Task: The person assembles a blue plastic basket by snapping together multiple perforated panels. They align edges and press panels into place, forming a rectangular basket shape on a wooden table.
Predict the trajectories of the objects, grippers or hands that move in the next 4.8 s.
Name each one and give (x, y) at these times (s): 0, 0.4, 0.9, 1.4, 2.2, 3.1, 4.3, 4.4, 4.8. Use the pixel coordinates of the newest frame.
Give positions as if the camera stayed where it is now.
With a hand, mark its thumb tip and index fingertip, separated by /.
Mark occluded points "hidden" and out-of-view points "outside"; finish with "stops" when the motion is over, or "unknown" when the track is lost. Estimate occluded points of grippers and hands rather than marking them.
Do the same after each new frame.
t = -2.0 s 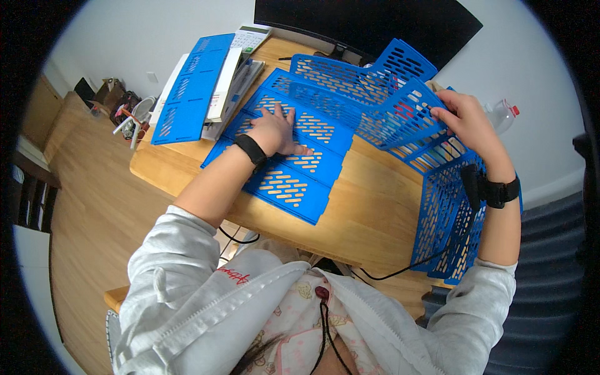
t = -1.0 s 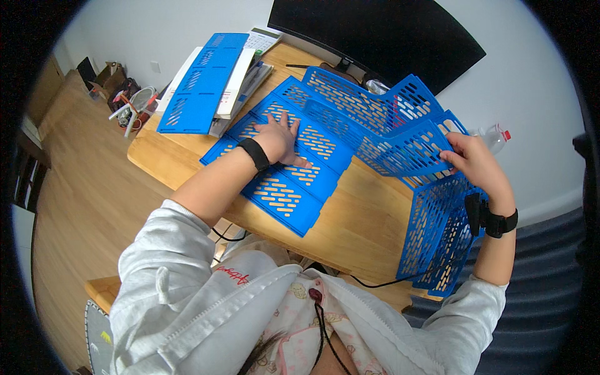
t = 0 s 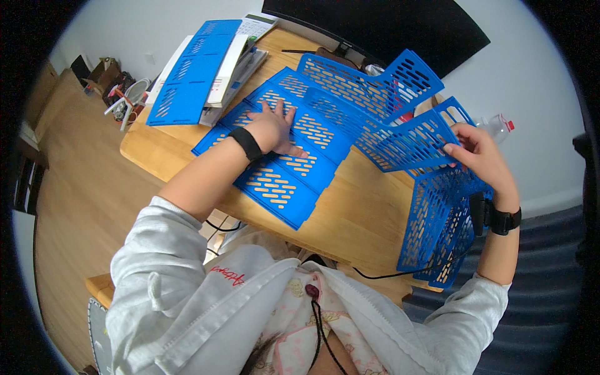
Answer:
blue L-shaped perforated divider panel: (377, 141) (379, 140) (400, 160) (437, 176) (433, 203) (496, 202) (505, 185) (505, 183) (490, 181)
partly assembled blue basket frame: (436, 184) (436, 184) (436, 184) (436, 184) (436, 184) (436, 184) (461, 177) (461, 177) (454, 177)
right hand: (447, 149)/(448, 146) (431, 151)/(428, 152) (456, 176)/(451, 176) (511, 217)/(506, 208) (523, 216)/(510, 196) (537, 189)/(534, 182) (532, 141)/(529, 139) (529, 140)/(526, 137) (508, 141)/(503, 136)

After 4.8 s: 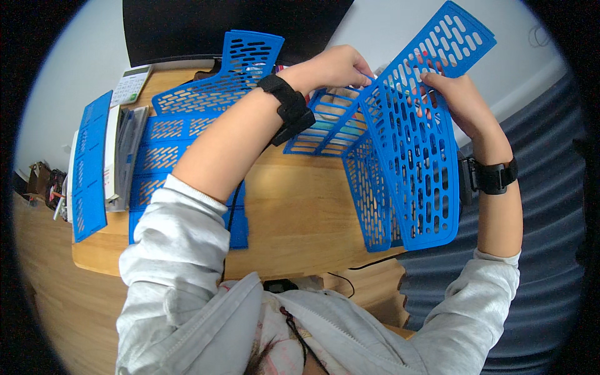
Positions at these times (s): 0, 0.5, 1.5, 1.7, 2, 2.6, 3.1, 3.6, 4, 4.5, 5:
blue L-shaped perforated divider panel: (412, 127) (412, 130) (401, 131) (397, 133) (390, 136) (392, 137) (371, 142) stops
partly assembled blue basket frame: (358, 148) (360, 148) (353, 144) (348, 146) (346, 147) (341, 148) (329, 144) stops
right hand: (420, 74)/(413, 69) (431, 70)/(419, 69) (442, 11)/(445, 35) (438, 20)/(440, 43) (431, 19)/(436, 44) (437, 19)/(440, 45) (414, 42)/(406, 56) (406, 39)/(414, 57) (408, 39)/(416, 57) (402, 34)/(411, 53) (403, 39)/(421, 64)

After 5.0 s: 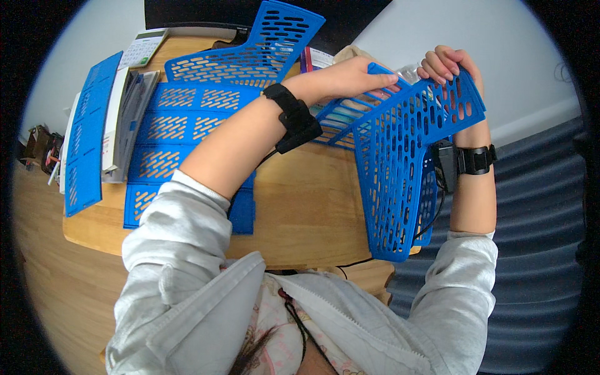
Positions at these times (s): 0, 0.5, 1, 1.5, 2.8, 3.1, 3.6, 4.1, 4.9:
blue L-shaped perforated divider panel: (396, 145) (398, 153) (398, 153) (396, 154) (397, 146) (398, 150) (398, 144) (391, 147) (380, 140)
left hand: (395, 81)/(397, 84) (396, 83)/(398, 89) (396, 86)/(400, 87) (399, 87)/(400, 94) (397, 87)/(400, 90) (398, 85)/(400, 90) (398, 87)/(399, 89) (394, 82)/(395, 85) (385, 75)/(384, 78)
right hand: (448, 49)/(460, 77) (449, 49)/(462, 76) (454, 53)/(463, 81) (465, 65)/(441, 61) (439, 80)/(445, 88) (443, 83)/(446, 90) (436, 79)/(439, 78) (469, 60)/(443, 60) (448, 41)/(445, 73)

